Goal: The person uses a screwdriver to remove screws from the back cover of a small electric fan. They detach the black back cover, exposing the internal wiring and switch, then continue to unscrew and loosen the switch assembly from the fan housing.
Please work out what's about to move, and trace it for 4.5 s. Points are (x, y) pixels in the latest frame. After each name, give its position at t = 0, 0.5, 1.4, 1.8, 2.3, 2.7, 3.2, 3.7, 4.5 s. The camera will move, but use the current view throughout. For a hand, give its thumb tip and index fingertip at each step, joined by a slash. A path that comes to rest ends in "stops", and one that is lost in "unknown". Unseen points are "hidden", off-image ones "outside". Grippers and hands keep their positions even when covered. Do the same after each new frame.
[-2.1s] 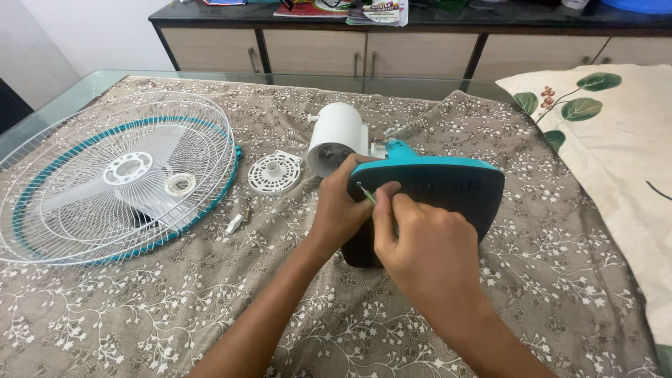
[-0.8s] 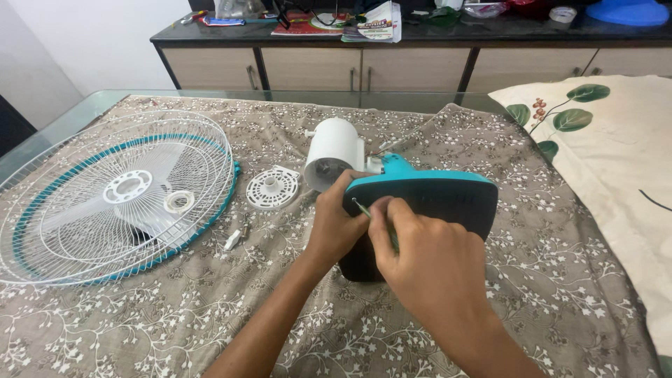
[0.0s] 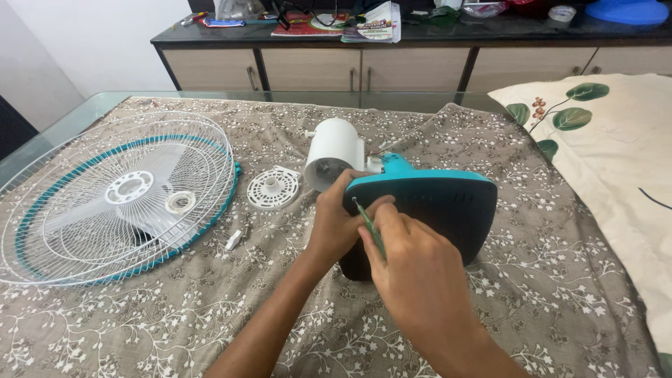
green-handled screwdriver: (373, 229) (373, 231) (368, 216) (373, 222) (367, 209) (370, 216) (379, 226) stops
right hand: (364, 236)/(379, 227) (332, 240)/(375, 220) (367, 234)/(377, 224) (354, 233)/(372, 205) (373, 213)/(380, 203) (367, 229)/(368, 206) (364, 224)/(385, 221) (365, 230)/(387, 237) (356, 237)/(390, 233)

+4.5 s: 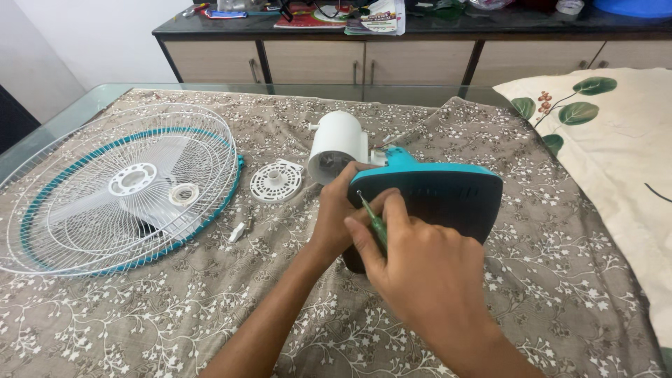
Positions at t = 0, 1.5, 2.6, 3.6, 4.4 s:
green-handled screwdriver: (376, 222) (376, 214) (387, 226) (380, 219) (366, 205)
left hand: (393, 194)/(377, 176) (393, 193)/(376, 177) (356, 198)/(354, 191) (355, 199)/(353, 187) (357, 197)/(355, 184)
right hand: (358, 231)/(391, 227) (369, 224)/(388, 228) (374, 214)/(399, 235) (361, 220)/(392, 212) (375, 233)/(371, 219)

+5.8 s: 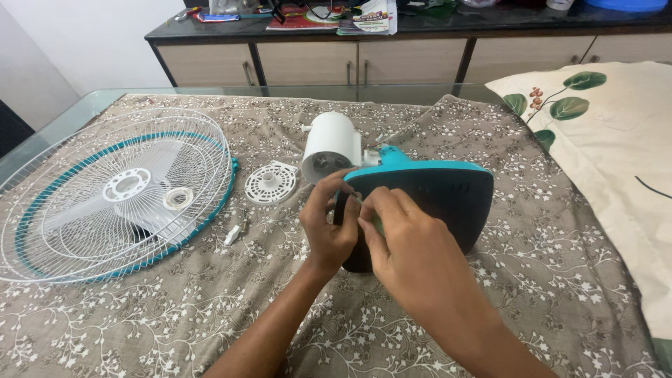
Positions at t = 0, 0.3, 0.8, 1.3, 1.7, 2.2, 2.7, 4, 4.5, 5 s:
green-handled screwdriver: (378, 225) (362, 204) (367, 207) (366, 205) (363, 214) (389, 226) (369, 213) (366, 208) (421, 214) (425, 219)
left hand: (353, 195)/(350, 183) (351, 195)/(349, 185) (352, 194)/(347, 182) (353, 195)/(349, 186) (357, 195)/(352, 185) (353, 196)/(352, 185) (354, 196)/(351, 185) (354, 194)/(351, 181) (354, 187)/(351, 177) (349, 180)/(336, 159)
right hand: (362, 224)/(373, 218) (369, 223)/(373, 217) (379, 227)/(381, 221) (371, 220)/(372, 209) (368, 240)/(360, 230) (368, 215)/(396, 223) (368, 228)/(376, 221) (374, 234)/(373, 231) (432, 227)/(425, 226) (437, 235)/(436, 231)

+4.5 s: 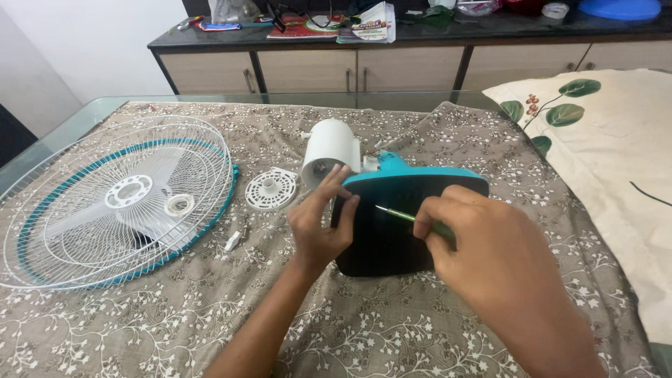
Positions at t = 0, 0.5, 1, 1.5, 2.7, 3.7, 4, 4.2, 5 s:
green-handled screwdriver: (420, 220) (424, 226) (424, 228) (425, 230) (424, 232) (446, 196) (487, 259) (476, 269) (569, 238)
small silver screw: hidden hidden hidden hidden hidden (408, 202) (448, 247) (444, 263) hidden
left hand: (353, 194)/(350, 184) (348, 187)/(335, 166) (341, 192)/(337, 187) (345, 186)/(334, 173) (343, 182)/(329, 186) (405, 203)/(404, 194) (436, 249)/(447, 239) (437, 265)/(437, 257) (447, 287)/(452, 275)
right hand: (431, 234)/(424, 233) (436, 241)/(434, 238) (433, 244)/(435, 240) (436, 247)/(436, 244) (437, 248)/(435, 241) (460, 219)/(461, 199) (456, 250)/(456, 237) (453, 266)/(451, 256) (552, 255)/(554, 248)

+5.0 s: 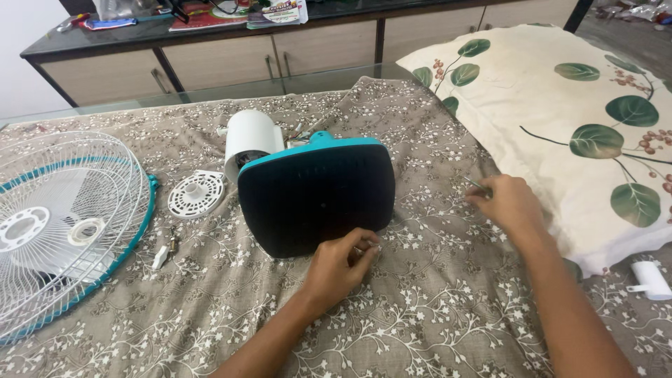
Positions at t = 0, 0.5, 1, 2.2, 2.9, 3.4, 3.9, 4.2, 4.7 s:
green-handled screwdriver: (479, 186) (480, 184) (418, 170) (401, 144) (410, 162) (409, 179) (405, 191) (402, 196) (401, 191)
black vented fan cover: (318, 201) (318, 201) (316, 198) (323, 204) (321, 205) (321, 205) (316, 223) stops
teal fan body with white motor: (316, 146) (316, 146) (316, 146) (312, 150) (315, 150) (319, 150) (323, 151) (322, 150) (344, 154)
left hand: (375, 252)/(378, 240) (376, 253)/(377, 243) (356, 196)/(353, 173) (365, 172)/(368, 144) (363, 172)/(363, 144) (364, 172)/(365, 144) (363, 177)/(364, 143) (363, 181)/(365, 143) (300, 197)/(277, 158)
right hand: (467, 204)/(469, 197) (464, 193)/(471, 185) (418, 174)/(414, 166) (389, 152)/(396, 147) (397, 177)/(401, 172) (401, 193)/(403, 188) (399, 210)/(396, 202) (403, 220)/(397, 208) (396, 213)/(399, 202)

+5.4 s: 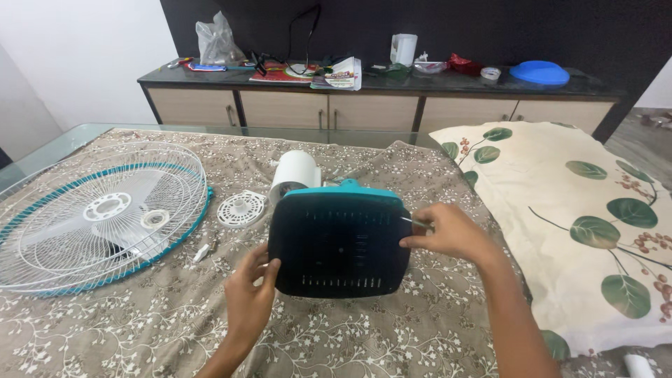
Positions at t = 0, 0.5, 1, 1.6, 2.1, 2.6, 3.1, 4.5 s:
green-handled screwdriver: (419, 224) (597, 186) hidden hidden (456, 265) (468, 262) hidden (323, 228)
black vented fan cover: (339, 245) (486, 223) (511, 204) (459, 217) (453, 222) (435, 203) stops
teal fan body with white motor: (341, 190) (341, 190) (335, 210) (330, 211) (336, 211) (338, 211) (336, 213) (326, 211)
left hand: (278, 261)/(271, 244) (303, 230)/(295, 226) (280, 232)/(289, 231) (282, 234)/(290, 234) (282, 234)/(292, 238) (279, 236)/(293, 241) (281, 235)/(290, 238) (314, 244)/(294, 219)
right hand: (405, 248)/(415, 235) (553, 210)/(549, 196) (548, 226)/(542, 212) (474, 266)/(456, 241) (469, 263)/(455, 241) (473, 255)/(465, 230) (481, 260)/(488, 239) (322, 243)/(321, 239)

